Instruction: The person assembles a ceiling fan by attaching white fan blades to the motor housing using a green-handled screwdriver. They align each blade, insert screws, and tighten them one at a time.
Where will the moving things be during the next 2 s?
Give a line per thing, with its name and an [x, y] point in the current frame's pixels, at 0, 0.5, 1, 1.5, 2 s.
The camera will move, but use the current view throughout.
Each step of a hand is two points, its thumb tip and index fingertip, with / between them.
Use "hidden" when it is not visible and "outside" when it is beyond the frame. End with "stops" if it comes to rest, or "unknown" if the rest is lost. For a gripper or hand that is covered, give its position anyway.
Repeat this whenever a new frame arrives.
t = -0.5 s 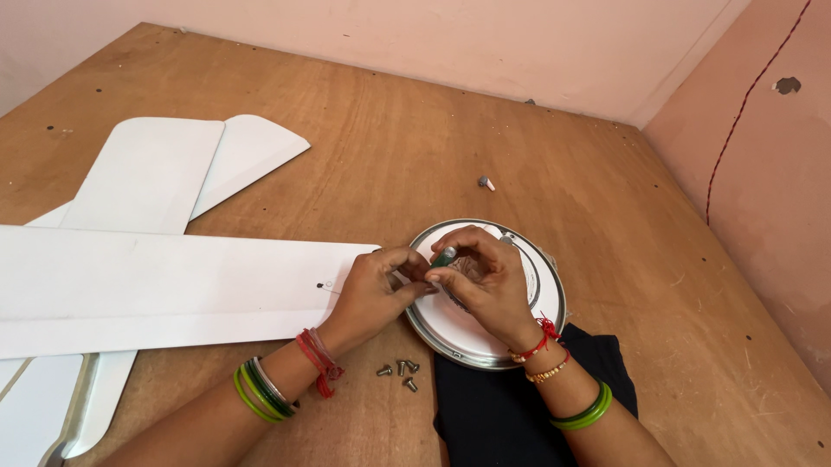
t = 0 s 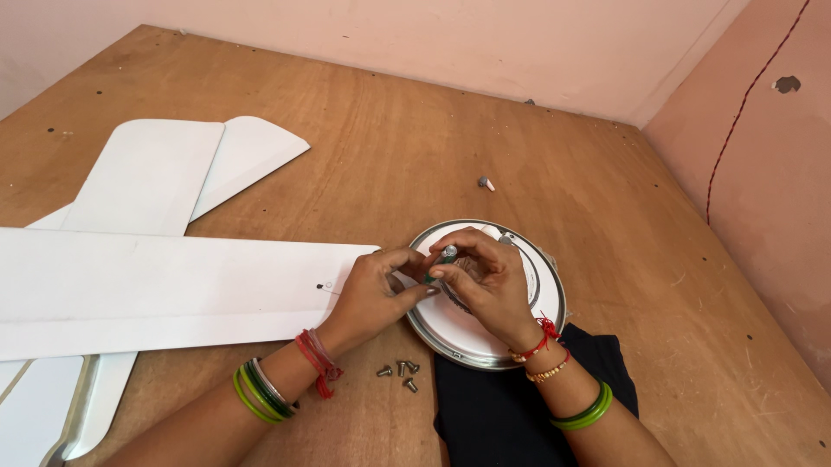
right hand: [434, 269]/[433, 249] [442, 259]/[432, 235] [442, 261]/[433, 233] stops

